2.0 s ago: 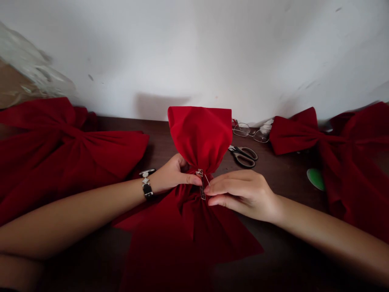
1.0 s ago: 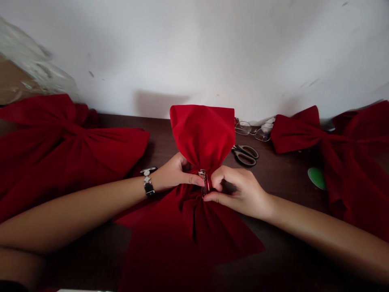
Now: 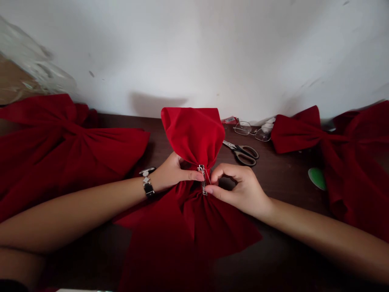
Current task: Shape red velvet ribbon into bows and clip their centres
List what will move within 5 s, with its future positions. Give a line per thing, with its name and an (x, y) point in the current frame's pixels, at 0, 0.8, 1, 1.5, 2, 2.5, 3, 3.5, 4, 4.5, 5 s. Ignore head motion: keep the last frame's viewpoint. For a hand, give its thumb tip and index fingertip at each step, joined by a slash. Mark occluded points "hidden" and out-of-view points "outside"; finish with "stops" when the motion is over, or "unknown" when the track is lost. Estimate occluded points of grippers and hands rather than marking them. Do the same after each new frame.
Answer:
red velvet bow with metal clip: (199, 177) (200, 181) (200, 181) (201, 183) (201, 184) (202, 185) (202, 184) (202, 182) (200, 181) (203, 185) (204, 188)
left hand: (207, 180)/(201, 162) (209, 186)/(202, 174) (208, 186)/(200, 176) (209, 189)/(202, 177) (212, 190)/(202, 178) (212, 189)/(203, 177) (211, 190)/(203, 178) (209, 187)/(205, 172) (206, 183)/(209, 175) (207, 189)/(215, 179) (211, 194)/(218, 183)
right hand: (205, 188)/(213, 187) (213, 184)/(219, 193) (213, 185)/(217, 194) (214, 185)/(215, 194) (214, 188)/(218, 197) (214, 186)/(219, 194) (211, 184)/(221, 193) (210, 186)/(215, 190) (224, 155)/(222, 157) (220, 169)/(219, 170) (217, 176)/(217, 174)

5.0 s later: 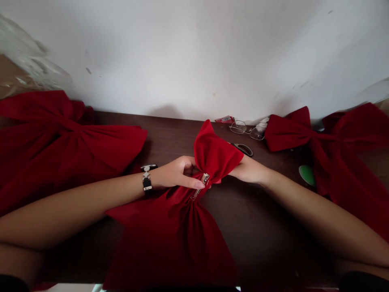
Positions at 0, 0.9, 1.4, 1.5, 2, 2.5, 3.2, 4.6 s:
red velvet bow with metal clip: (201, 183) (200, 181) (199, 182) (198, 182) (199, 181) (197, 181) (197, 178) (193, 163)
left hand: (207, 189)/(214, 179) (205, 185)/(207, 170) (204, 184)/(209, 171) (204, 185)/(209, 171) (203, 184)/(206, 169) (202, 186)/(203, 174) (204, 180)/(205, 171) (196, 160)/(204, 153)
right hand: (213, 171)/(213, 170) (275, 101)/(279, 106) (218, 169)/(212, 160) (223, 165)/(215, 156) (237, 148)/(239, 151) (248, 140)/(248, 143) (258, 128)/(259, 131) unknown

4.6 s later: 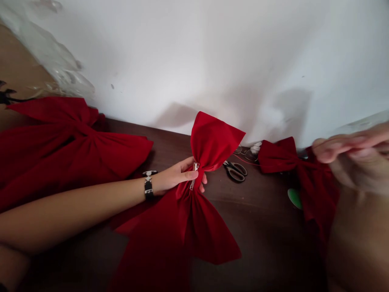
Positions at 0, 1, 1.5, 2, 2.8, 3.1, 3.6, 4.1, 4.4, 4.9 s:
red velvet bow with metal clip: (196, 176) (197, 182) (194, 174) (191, 167) (194, 177) (195, 179) (198, 187) stops
left hand: (200, 174)/(206, 168) (201, 186)/(206, 176) (198, 170)/(204, 164) (194, 158)/(202, 153) (198, 173)/(206, 175) (200, 174)/(212, 168) (203, 184)/(209, 186) (203, 189)/(209, 189) stops

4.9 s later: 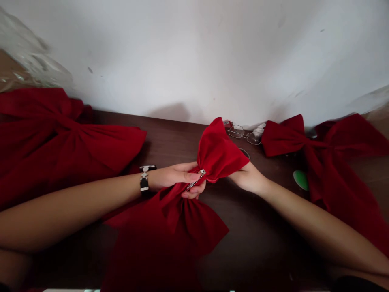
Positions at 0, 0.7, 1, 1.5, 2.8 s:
left hand: (202, 177)/(208, 180) (202, 173)/(214, 172) (201, 171)/(210, 171) (201, 167)/(207, 176) (201, 166)/(203, 181)

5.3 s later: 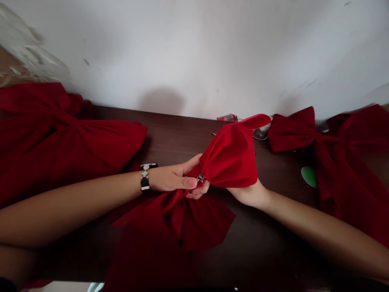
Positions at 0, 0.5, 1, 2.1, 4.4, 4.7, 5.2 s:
red velvet bow with metal clip: (198, 178) (199, 180) (201, 167) (198, 178) (197, 172) (196, 176) (198, 185)
sewing needle with thread: hidden hidden hidden (208, 170) hidden (202, 182) (207, 181)
left hand: (200, 184)/(220, 165) (200, 187)/(219, 169) (205, 169)/(205, 163) (213, 179)/(204, 163) (203, 177)/(211, 158) (201, 184)/(209, 165) (201, 190)/(211, 170)

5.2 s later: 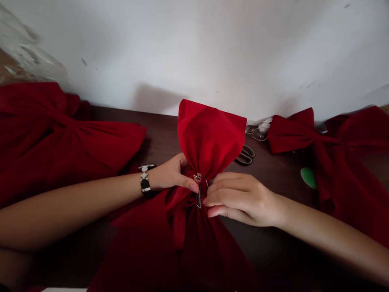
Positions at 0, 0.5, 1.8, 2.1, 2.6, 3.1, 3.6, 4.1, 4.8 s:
left hand: (202, 193)/(211, 172) (204, 193)/(211, 170) (206, 190)/(210, 173) (206, 191)/(211, 171) (205, 192)/(213, 169) (206, 192)/(213, 167) (207, 193)/(211, 170) (207, 188)/(208, 171) (206, 181)/(211, 170)
right hand: (210, 219)/(208, 210) (209, 216)/(207, 210) (206, 209)/(208, 206) (206, 210)/(207, 205) (209, 214)/(210, 210) (208, 215)/(210, 210) (204, 210)/(209, 206) (200, 199)/(213, 198) (219, 164)/(224, 169)

